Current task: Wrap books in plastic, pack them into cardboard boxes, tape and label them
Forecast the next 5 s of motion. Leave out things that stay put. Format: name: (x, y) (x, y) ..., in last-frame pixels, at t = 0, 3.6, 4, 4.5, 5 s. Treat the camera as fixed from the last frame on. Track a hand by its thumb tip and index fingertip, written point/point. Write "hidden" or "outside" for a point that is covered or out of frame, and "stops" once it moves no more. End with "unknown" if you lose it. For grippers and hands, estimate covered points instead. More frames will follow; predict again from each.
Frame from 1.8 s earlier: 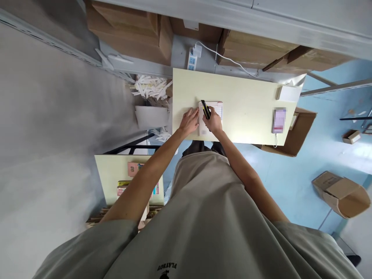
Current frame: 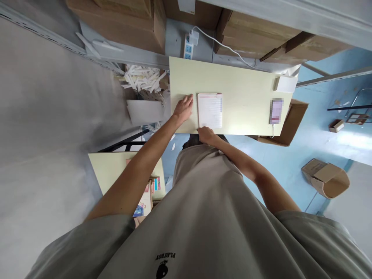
yellow and black utility knife: (198, 131) outside stops
thin stack of white books: (210, 111) (270, 102) (275, 96) (246, 97) (255, 101)
left hand: (195, 113)/(195, 99) (256, 108)/(249, 104) (272, 104)/(258, 100) (240, 106)/(240, 101) (248, 98)/(233, 87)
right hand: (202, 137)/(198, 133) (288, 114)/(274, 104) (293, 105)/(277, 99) (255, 101)/(246, 105) (282, 98)/(263, 107)

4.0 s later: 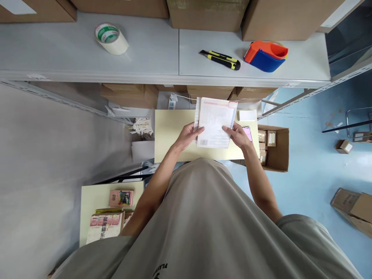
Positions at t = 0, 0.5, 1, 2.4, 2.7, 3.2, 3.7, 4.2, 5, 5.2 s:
thin stack of white books: (216, 123) (204, 127) (205, 129) (193, 134) (180, 136) (169, 126) stops
left hand: (205, 128)/(205, 127) (202, 134)/(203, 131) (193, 127)/(188, 122) (188, 139)/(188, 133) (171, 141)/(172, 135) (167, 131)/(166, 124) (159, 162)/(159, 158) (136, 239)/(136, 230) outside outside
right hand: (223, 127)/(220, 125) (200, 128)/(202, 133) (217, 123)/(214, 133) (200, 132)/(200, 128) (188, 140)/(191, 138) (172, 130)/(177, 131) (164, 153)/(172, 158) (143, 219)/(155, 212) outside outside

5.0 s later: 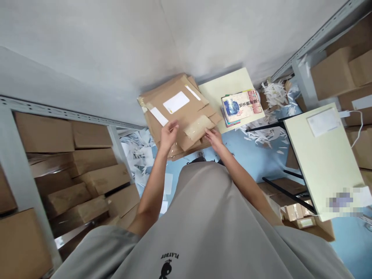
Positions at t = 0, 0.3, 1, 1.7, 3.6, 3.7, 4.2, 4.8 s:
cardboard box with white labels: (181, 115) (184, 107) (297, 138) (316, 164) (324, 163) (331, 163) (340, 166) (337, 165)
left hand: (180, 124)/(178, 121) (164, 117)/(162, 113) (258, 125)/(255, 116) (305, 146)/(306, 143) (358, 152)/(337, 148) (359, 151)/(338, 146) (353, 156)/(350, 149) (350, 152)/(366, 146)
right hand: (202, 127)/(206, 130) (206, 123)/(210, 123) (324, 170)/(318, 167) (346, 198)/(346, 196) unknown

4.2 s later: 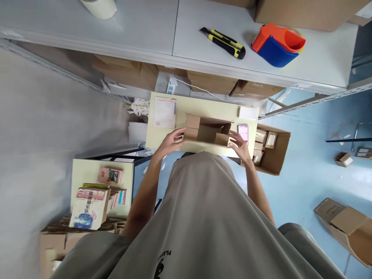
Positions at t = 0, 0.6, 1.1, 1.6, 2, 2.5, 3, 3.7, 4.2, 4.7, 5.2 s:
cardboard box with white labels: (208, 132) (208, 131) (207, 131) (211, 136) (207, 131) (207, 131) (207, 129) (207, 129) (207, 129) (213, 128) (216, 130)
orange and blue tape dispenser: (278, 46) (278, 46) (278, 46) (278, 46) (278, 46) (278, 46) (278, 46) (248, 100) (206, 124) (194, 136) (199, 133)
left hand: (186, 142)/(186, 129) (188, 132)/(189, 116) (187, 129)/(189, 125) (194, 132)/(195, 131) (190, 126)/(191, 125) (189, 126)/(190, 126) (210, 90)/(213, 86) (228, 114)/(226, 111) (201, 135)/(201, 133) (184, 125)/(189, 127) (184, 123)/(186, 127)
right hand: (228, 145)/(226, 135) (225, 133)/(230, 124) (223, 132)/(224, 129) (230, 138)/(230, 136) (224, 128)/(225, 127) (224, 128)/(225, 128) (248, 91)/(253, 81) (239, 104)/(242, 103) (198, 130)/(205, 131) (190, 144)/(202, 141) (191, 133)/(210, 138)

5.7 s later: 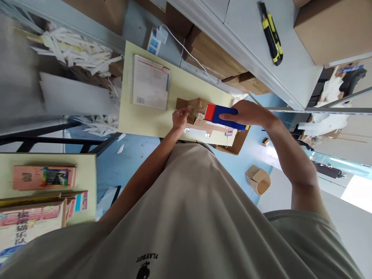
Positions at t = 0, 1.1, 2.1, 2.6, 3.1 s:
cardboard box with white labels: (203, 119) (207, 123) (200, 119) (191, 119) (188, 119)
orange and blue tape dispenser: (226, 117) (222, 122) (220, 121) (228, 123) (246, 132)
left hand: (192, 107)/(190, 111) (206, 120)/(204, 115) (201, 113)/(195, 113) (199, 113)/(197, 116) (196, 114)/(197, 117)
right hand: (216, 119)/(232, 122) (213, 125)/(224, 121) (216, 124)/(222, 121) (229, 126)/(234, 123) (245, 134)/(251, 133)

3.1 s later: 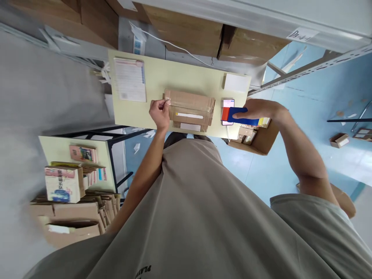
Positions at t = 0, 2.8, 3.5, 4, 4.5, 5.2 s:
cardboard box with white labels: (189, 111) (180, 112) (183, 101) (179, 100) (174, 94) (175, 99)
orange and blue tape dispenser: (241, 116) outside stops
left hand: (167, 100)/(166, 103) (162, 104)/(162, 104) (159, 116)/(164, 113) (158, 90)/(158, 89) (149, 94)/(135, 83) (169, 116)/(172, 118)

